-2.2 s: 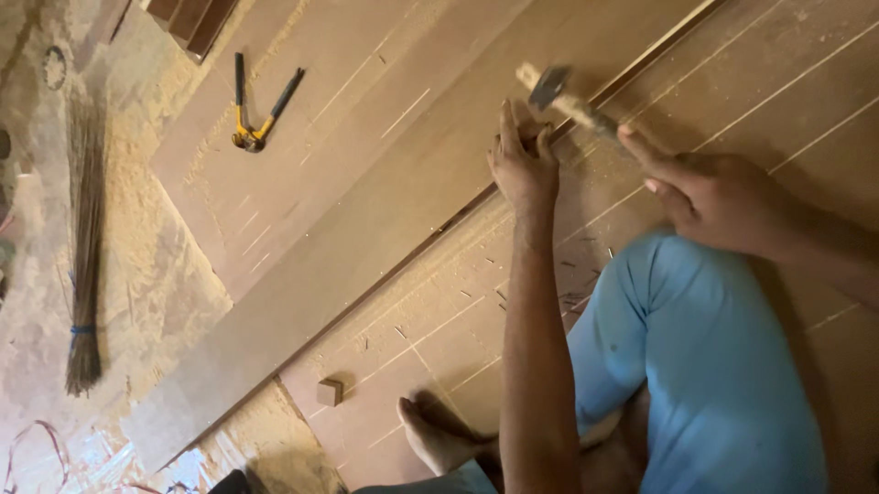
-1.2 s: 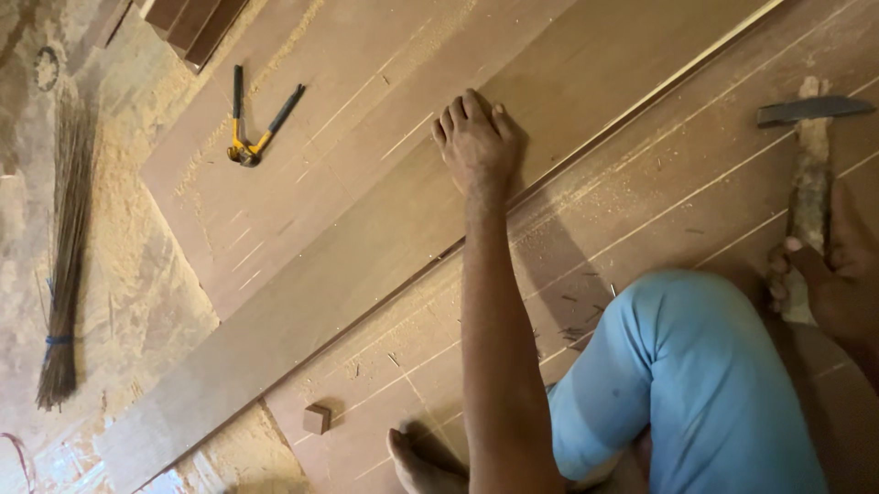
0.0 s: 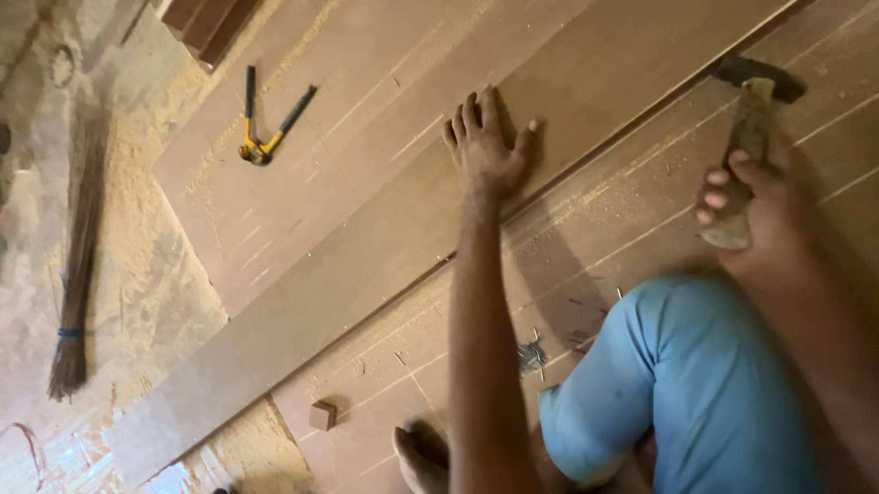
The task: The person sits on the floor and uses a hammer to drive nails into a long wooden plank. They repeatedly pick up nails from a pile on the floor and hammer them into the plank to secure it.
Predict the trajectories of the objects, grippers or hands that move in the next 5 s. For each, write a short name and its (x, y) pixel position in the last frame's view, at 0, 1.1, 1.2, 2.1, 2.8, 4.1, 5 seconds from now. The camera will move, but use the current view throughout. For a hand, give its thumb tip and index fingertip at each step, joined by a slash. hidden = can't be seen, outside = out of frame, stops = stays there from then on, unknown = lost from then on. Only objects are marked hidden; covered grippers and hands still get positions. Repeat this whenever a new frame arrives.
wooden-handled hammer: (749, 137) (670, 169) (669, 185) (659, 199) (659, 166) (616, 153) (684, 135)
left hand: (533, 124)/(482, 91) (528, 126)/(480, 90) (553, 151)/(512, 88) (549, 179)/(532, 122) (546, 178)/(530, 127) (554, 183)/(507, 118) (559, 184)/(509, 122)
right hand: (732, 156)/(743, 124) (752, 136)/(738, 115) (761, 156)/(745, 135) (745, 193)/(707, 172) (745, 178)/(705, 154) (678, 236)/(659, 162) (719, 228)/(723, 154)

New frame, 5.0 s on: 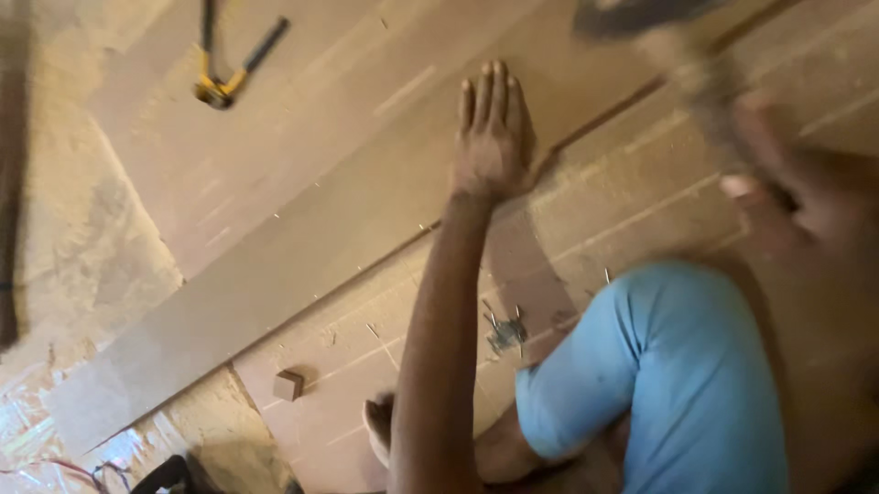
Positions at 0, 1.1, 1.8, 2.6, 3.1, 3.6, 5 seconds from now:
wooden-handled hammer: (707, 96) (703, 118) (815, 166) (809, 154) (822, 148) (832, 152) (813, 124)
long wooden plank: (426, 176) (426, 176) (426, 176) (475, 139) stops
left hand: (559, 149)/(505, 79) (553, 142)/(510, 84) (515, 170)/(503, 117) (582, 98)/(557, 68) (626, 196)/(639, 177) (678, 202)/(693, 179) (613, 79)/(604, 44)
right hand: (734, 201)/(753, 119) (731, 203)/(737, 130) (796, 231)/(840, 148) (786, 220)/(816, 153) (794, 217)/(832, 152) (802, 222)/(843, 155) (781, 223)/(839, 137)

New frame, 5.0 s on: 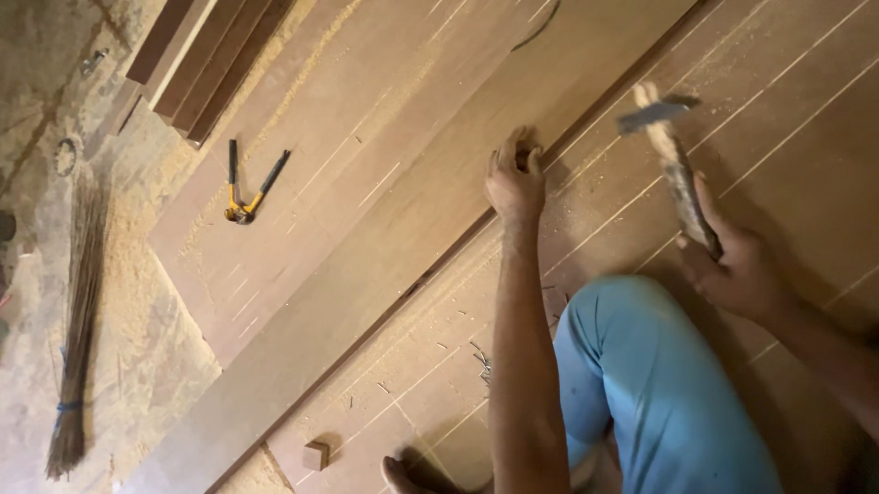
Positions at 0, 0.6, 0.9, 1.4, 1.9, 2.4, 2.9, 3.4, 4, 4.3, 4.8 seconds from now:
wooden-handled hammer: (676, 165) (567, 151) (571, 151) (634, 139) (710, 176) (681, 167) (646, 149) (649, 145) (574, 154) (580, 131) (663, 125)
left hand: (537, 150)/(522, 127) (536, 153)/(506, 117) (539, 152)/(503, 117) (534, 166)/(512, 125) (548, 160)/(520, 115) (543, 159)/(515, 128) (537, 158)/(513, 125) (529, 161)/(521, 123) (537, 163)/(504, 121) (534, 161)/(505, 117) (542, 167)/(507, 124)
right hand: (678, 243)/(697, 172) (622, 214)/(599, 156) (626, 216)/(600, 150) (663, 210)/(661, 148) (705, 229)/(717, 163) (668, 187)/(663, 192) (633, 168)/(650, 138) (629, 169)/(655, 130) (636, 221)/(613, 161) (641, 211)/(622, 147) (670, 224)/(671, 159)

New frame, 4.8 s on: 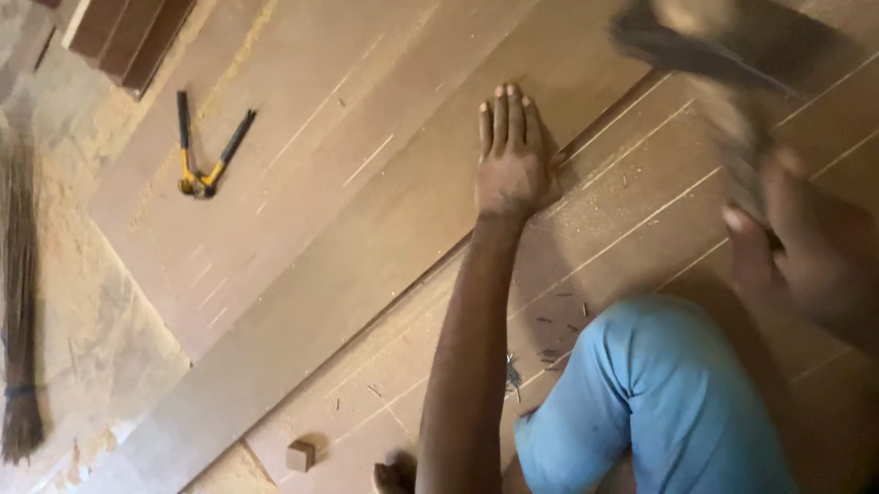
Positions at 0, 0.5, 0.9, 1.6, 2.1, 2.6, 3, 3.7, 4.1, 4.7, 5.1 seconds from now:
wooden-handled hammer: (735, 117) (654, 149) (607, 156) (634, 128) (757, 165) (742, 154) (749, 169) (753, 166) (777, 158) (763, 163) (766, 184)
long wooden plank: (419, 206) (419, 206) (419, 206) (419, 206) (419, 206) (419, 206) (421, 200) (399, 240) (385, 264) stops
left hand: (559, 153)/(520, 100) (553, 149)/(518, 96) (552, 143)/(515, 91) (567, 127)/(519, 79) (547, 133)/(511, 93) (450, 89)/(417, 74) (438, 112)/(422, 121) (359, 225)/(343, 213) (483, 324)/(479, 312) (543, 319)/(547, 297) (567, 280)/(557, 264)
right hand: (727, 236)/(747, 162) (711, 236)/(693, 192) (675, 230)/(661, 166) (696, 207)/(678, 129) (744, 222)/(771, 146) (728, 220)/(756, 152) (738, 224)/(758, 151) (740, 230)/(762, 164) (751, 220)/(774, 164) (745, 224)/(774, 170) (749, 236)/(774, 166)

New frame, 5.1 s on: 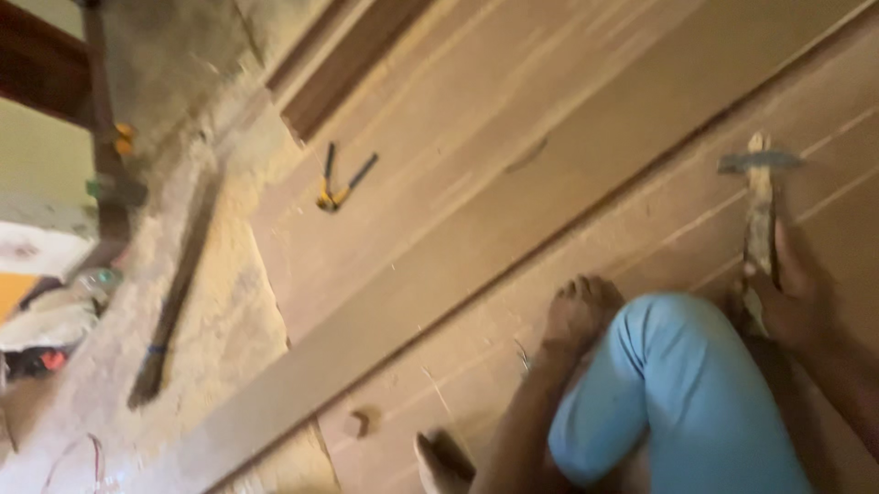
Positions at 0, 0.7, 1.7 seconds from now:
wooden-handled hammer: (760, 220) (764, 209) (649, 189)
left hand: (599, 300)/(593, 286) (589, 226)/(593, 219) (569, 201)/(553, 180)
right hand: (747, 262)/(765, 206) (749, 264)/(782, 215) (694, 261)/(683, 195)

